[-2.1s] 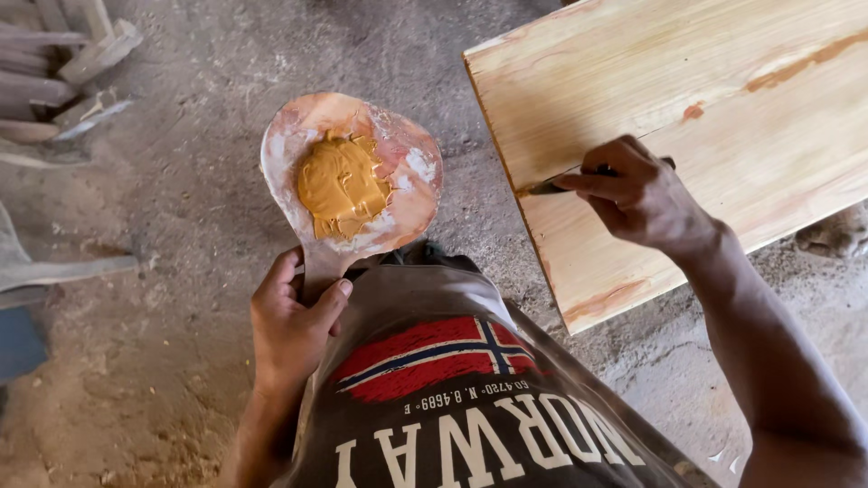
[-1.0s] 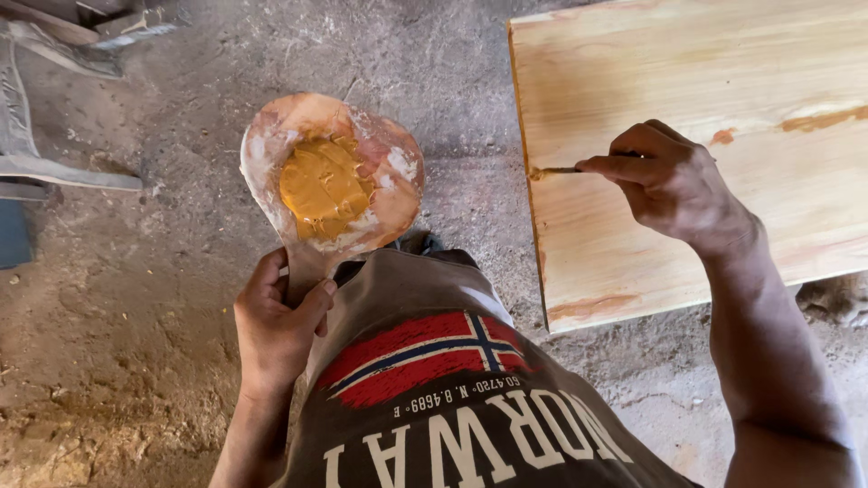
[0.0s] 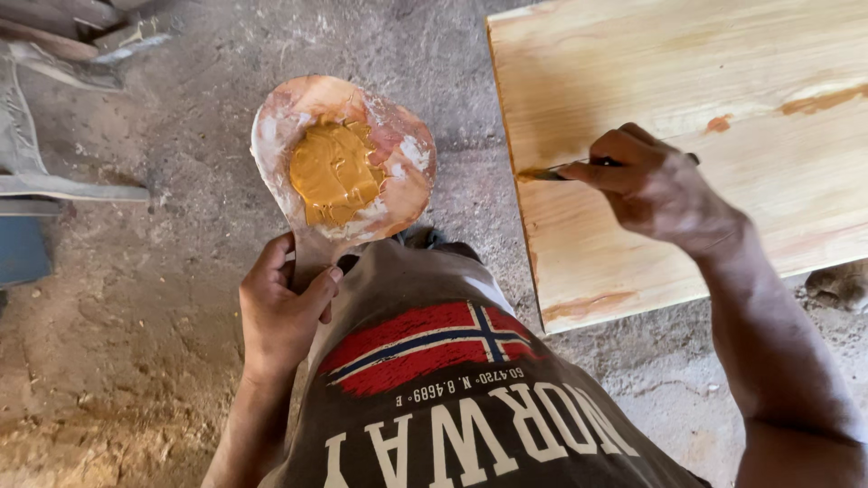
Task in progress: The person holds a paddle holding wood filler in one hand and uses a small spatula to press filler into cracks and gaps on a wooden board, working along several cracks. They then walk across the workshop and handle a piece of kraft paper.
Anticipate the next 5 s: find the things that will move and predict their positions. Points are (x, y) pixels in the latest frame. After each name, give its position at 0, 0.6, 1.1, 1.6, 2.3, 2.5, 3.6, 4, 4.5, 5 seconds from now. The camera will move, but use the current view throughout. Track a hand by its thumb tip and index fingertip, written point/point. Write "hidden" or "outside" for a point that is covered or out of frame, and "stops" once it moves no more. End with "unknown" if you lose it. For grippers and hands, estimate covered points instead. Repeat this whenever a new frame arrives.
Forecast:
wooden paddle with ochre filler: (339, 171) (327, 173) (330, 180) (361, 165) (448, 128) (455, 128) (369, 124) (359, 116) (350, 111) (350, 114)
small black-handled spatula: (608, 167) (628, 149) (602, 162) (604, 191) (515, 199) (508, 201) (635, 182) (610, 179) (610, 173) (640, 153)
left hand: (333, 272)/(319, 238) (326, 271)/(311, 239) (325, 277)/(309, 244) (346, 265)/(336, 229) (389, 236)/(377, 182) (393, 239)/(380, 185) (333, 233)/(327, 189) (324, 227)/(317, 186) (317, 220)/(308, 178) (319, 224)/(311, 181)
right hand: (595, 166)/(568, 170) (607, 148)/(582, 155) (600, 153)/(561, 157) (617, 200)/(604, 183) (515, 213)/(476, 175) (501, 216)/(462, 178) (614, 186)/(591, 185) (601, 180)/(576, 177) (581, 173)/(558, 172) (622, 159)/(592, 161)

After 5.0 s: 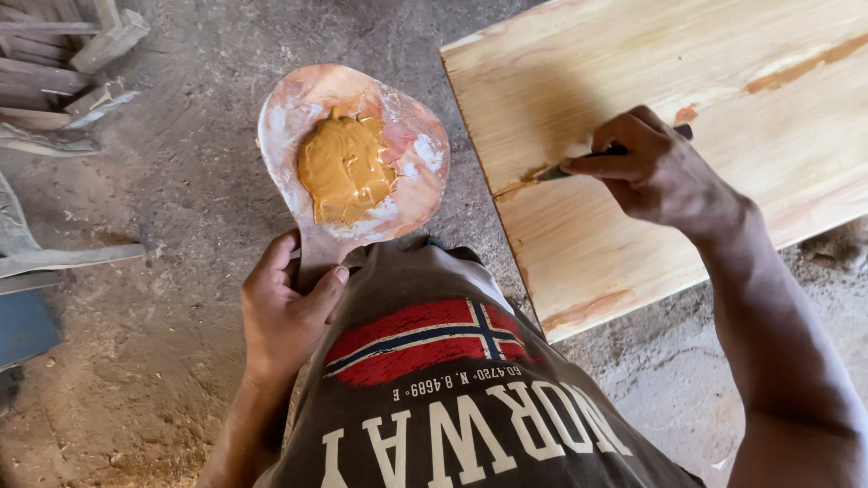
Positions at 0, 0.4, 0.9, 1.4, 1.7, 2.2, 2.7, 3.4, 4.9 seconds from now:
wooden paddle with ochre filler: (350, 167) (350, 167) (351, 162) (346, 165) (337, 165) (340, 178) (351, 157) (376, 161) (414, 178)
small black-handled spatula: (612, 155) (613, 165) (630, 155) (669, 127) (622, 156) (611, 196) (568, 224) (570, 220) (589, 221)
left hand: (341, 270)/(326, 232) (341, 269)/(327, 234) (343, 265)/(327, 229) (344, 266)/(325, 232) (336, 266)/(319, 232) (340, 270)/(325, 241) (334, 249)/(327, 222) (351, 245)/(348, 219) (388, 258)/(383, 227)
right hand: (597, 161)/(571, 168) (597, 171)/(573, 174) (607, 158)/(577, 167) (653, 128)/(620, 139) (602, 156)/(604, 155) (611, 198)/(603, 180) (589, 218)/(577, 199) (557, 218)/(535, 208) (557, 224)/(567, 225)

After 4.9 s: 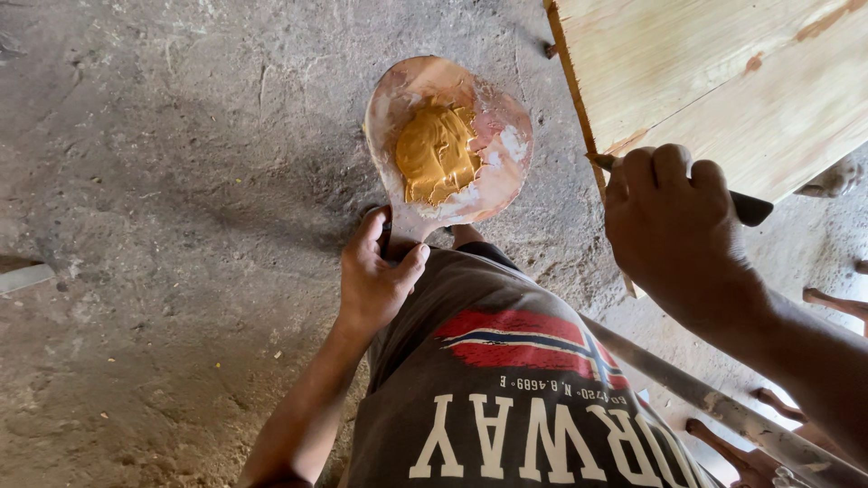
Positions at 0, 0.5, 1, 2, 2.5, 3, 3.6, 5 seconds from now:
wooden paddle with ochre filler: (443, 150) (445, 152) (447, 154) (439, 155) (436, 155) (439, 154) (443, 148) (470, 170)
small black-handled spatula: (673, 184) (693, 187) (673, 202) (701, 179) (659, 184) (711, 177) (663, 223) (631, 267)
left hand: (422, 245)/(409, 210) (424, 244)/(412, 213) (425, 248)/(415, 220) (418, 248)/(406, 217) (418, 247)/(406, 216) (420, 247)/(407, 214) (419, 243)/(410, 211) (441, 274)/(434, 243)
right hand: (632, 190)/(645, 190) (644, 175)/(661, 177) (681, 210)/(669, 194) (685, 176)/(677, 168) (678, 173)/(665, 168) (708, 177)/(691, 183) (668, 228)/(658, 219) (626, 267)/(650, 253)

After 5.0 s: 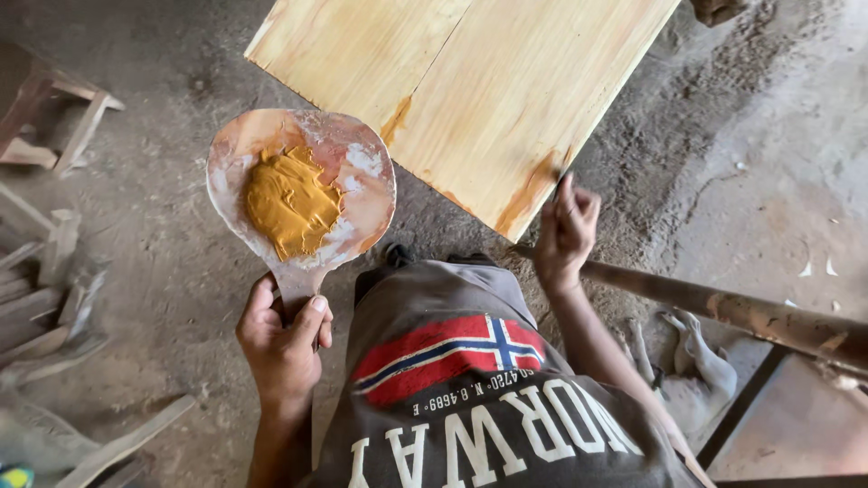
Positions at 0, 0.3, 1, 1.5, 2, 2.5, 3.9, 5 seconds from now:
wooden paddle with ochre filler: (300, 201) (333, 217) (330, 237) (339, 244) (302, 207) (304, 209) (299, 194) (289, 177)
small black-handled spatula: (559, 197) (545, 232) (559, 210) (583, 212) (570, 213) (489, 60) (492, 73) (492, 89)
left hand: (319, 298)/(305, 274) (352, 317)/(338, 294) (359, 334)/(342, 312) (370, 340)/(354, 320) (334, 301)/(316, 280) (331, 299)/(311, 275) (329, 280)/(311, 258) (317, 267)/(299, 242)
right hand: (558, 198)/(564, 173) (543, 249)/(546, 230) (561, 213)/(562, 217) (590, 216)/(580, 199) (559, 239)/(568, 208) (491, 66)/(470, 60) (473, 79)/(449, 80) (476, 94)/(457, 88)

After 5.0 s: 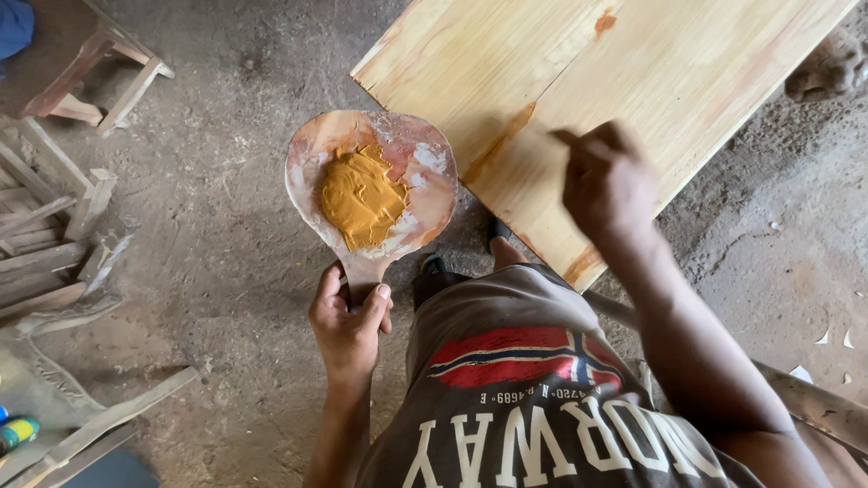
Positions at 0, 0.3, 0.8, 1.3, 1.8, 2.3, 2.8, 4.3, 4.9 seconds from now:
wooden paddle with ochre filler: (369, 195) (371, 193) (402, 176) (418, 168) (364, 185) (364, 190) (363, 188) (368, 185) (360, 188)
small black-handled spatula: (586, 144) (589, 147) (495, 219) (470, 241) (613, 99) (615, 125) (605, 117) (597, 122) (657, 87)
left hand: (383, 288)/(367, 260) (384, 286)/(368, 258) (408, 274)/(382, 244) (420, 272)/(393, 242) (382, 282)/(364, 257) stops
right hand: (569, 146)/(549, 135) (582, 145)/(566, 134) (501, 224)/(474, 212) (490, 247)/(464, 228) (598, 108)/(579, 104) (599, 120)/(575, 116) (611, 115)/(595, 106) (612, 114)/(598, 108) (646, 88)/(629, 81)

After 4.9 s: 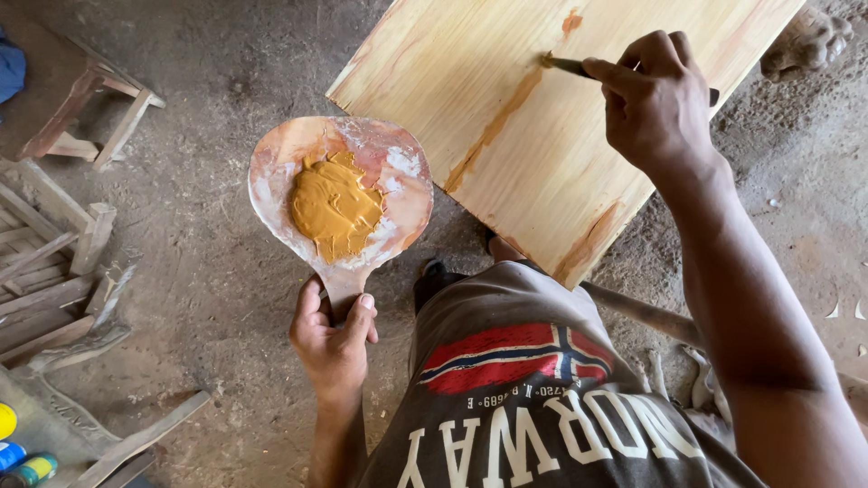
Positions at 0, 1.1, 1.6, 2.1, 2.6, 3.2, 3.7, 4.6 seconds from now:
small black-handled spatula: (627, 79) (612, 88) (584, 74) (597, 66) (611, 45) (617, 45) (599, 59) (613, 39)
right hand: (615, 80)/(599, 75) (605, 85)/(589, 76) (602, 74)/(584, 63) (587, 61)/(568, 55) (625, 50)/(611, 35) (634, 41)/(621, 35) (611, 59)/(595, 47) (617, 41)/(599, 36)

